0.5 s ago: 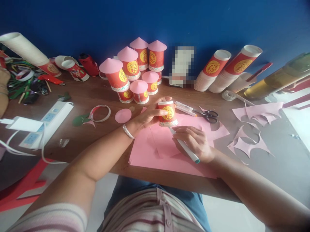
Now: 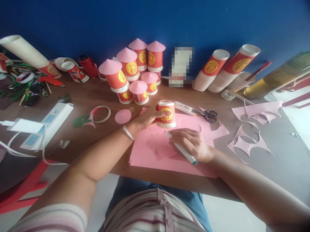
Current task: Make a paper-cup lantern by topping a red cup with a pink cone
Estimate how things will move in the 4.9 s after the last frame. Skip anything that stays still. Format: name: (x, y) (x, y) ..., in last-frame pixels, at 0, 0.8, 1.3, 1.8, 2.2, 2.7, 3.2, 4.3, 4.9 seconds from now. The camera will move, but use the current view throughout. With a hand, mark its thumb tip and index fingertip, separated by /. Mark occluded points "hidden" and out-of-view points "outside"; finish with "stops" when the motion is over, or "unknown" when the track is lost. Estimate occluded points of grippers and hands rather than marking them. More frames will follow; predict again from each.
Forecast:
white marker with green end: (182, 149) (184, 148) (187, 144) (184, 143) (184, 144) (187, 145) (188, 141) (189, 142) (187, 143)
left hand: (173, 113)/(172, 106) (170, 110)/(174, 106) (171, 113)/(171, 112) (172, 114)/(172, 111) (173, 114)/(169, 113) (172, 115)/(170, 112) (171, 115)/(169, 114) (170, 114)/(172, 108) (171, 114)/(177, 104)
right hand: (174, 142)/(169, 142) (176, 140)/(172, 140) (178, 135)/(174, 136) (176, 134)/(172, 135) (177, 135)/(171, 136) (178, 134)/(176, 136) (178, 131)/(176, 133) (178, 133)/(177, 135) (178, 134)/(175, 135)

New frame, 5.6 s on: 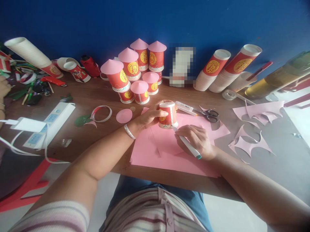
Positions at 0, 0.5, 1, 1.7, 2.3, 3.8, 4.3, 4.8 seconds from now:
white marker with green end: (187, 142) (188, 145) (184, 147) (186, 146) (185, 145) (195, 136) (188, 136) (181, 133)
left hand: (172, 113)/(178, 106) (169, 113)/(175, 105) (172, 111)/(170, 103) (169, 109)/(175, 104) (163, 104)/(172, 99) (177, 124)/(177, 116) (179, 124)/(176, 116) (180, 127)/(175, 115)
right hand: (179, 133)/(176, 136) (179, 134)/(176, 137) (176, 138)/(172, 139) (177, 137)/(174, 138) (177, 137)/(174, 138) (184, 128)/(183, 125) (179, 127)/(175, 124) (177, 127)/(170, 123)

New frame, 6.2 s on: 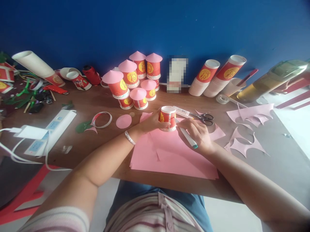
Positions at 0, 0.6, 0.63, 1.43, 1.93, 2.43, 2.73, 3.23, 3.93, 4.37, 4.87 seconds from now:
white marker with green end: (186, 135) (181, 144) (181, 144) (178, 141) (178, 142) (181, 141) (183, 139) (185, 137) (184, 137) (183, 139) (180, 141)
right hand: (181, 127)/(176, 127) (174, 135)/(172, 136) (174, 135)/(172, 136) (174, 133)/(170, 133) (174, 134)/(170, 135) (176, 133)/(172, 132) (179, 131)/(174, 131) (179, 130)/(175, 130) (179, 130)/(172, 128) (177, 131)/(173, 131) (175, 133)/(171, 133)

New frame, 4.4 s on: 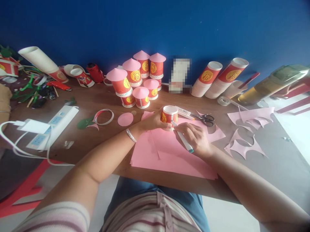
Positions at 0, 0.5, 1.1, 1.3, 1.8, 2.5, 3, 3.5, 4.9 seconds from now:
white marker with green end: (184, 138) (181, 140) (180, 138) (182, 138) (185, 136) (187, 138) (190, 130) (188, 130) (189, 136)
left hand: (175, 128)/(173, 122) (173, 128)/(172, 121) (173, 128)/(172, 118) (175, 128)/(173, 121) (175, 128)/(175, 121) (175, 126)/(174, 120) (174, 118)/(177, 113) (174, 118)/(177, 112) (174, 122)/(175, 118)
right hand: (178, 130)/(174, 130) (176, 132)/(172, 131) (177, 131)/(171, 130) (179, 130)/(173, 129) (181, 128)/(175, 127) (180, 129)/(175, 127) (184, 123)/(180, 119) (181, 126)/(178, 121) (179, 130)/(174, 124)

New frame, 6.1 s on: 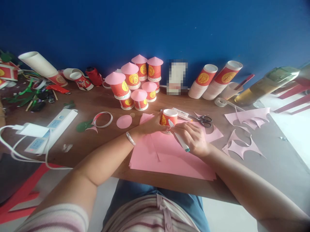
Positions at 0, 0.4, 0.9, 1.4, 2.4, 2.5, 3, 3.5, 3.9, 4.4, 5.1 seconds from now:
white marker with green end: (180, 137) (183, 136) (186, 132) (186, 132) (179, 140) (178, 139) (176, 138) (177, 141) (177, 141) (179, 140) (182, 136)
right hand: (180, 132)/(168, 128) (181, 131)/(172, 127) (182, 128)/(177, 126) (183, 128)/(178, 127) (176, 135)/(170, 133) (176, 134)/(170, 133) (176, 133)/(168, 130) (177, 136)/(167, 131) (176, 136)/(168, 132) (178, 134)/(169, 131) (181, 130)/(176, 130)

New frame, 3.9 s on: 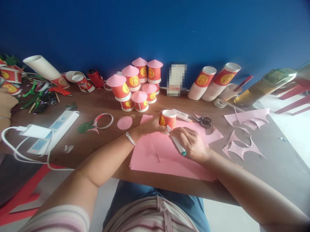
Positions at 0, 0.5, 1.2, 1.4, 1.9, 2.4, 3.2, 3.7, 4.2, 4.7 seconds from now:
white marker with green end: (177, 142) (179, 141) (182, 137) (183, 136) (178, 141) (178, 139) (184, 134) (187, 137) (183, 136) (182, 136)
right hand: (176, 137)/(167, 133) (177, 135)/(169, 132) (181, 131)/(175, 131) (182, 130)/(175, 130) (177, 135)/(169, 132) (177, 134)/(169, 132) (182, 129)/(175, 127) (181, 130)/(176, 128) (180, 131)/(172, 128) (180, 131)/(173, 129)

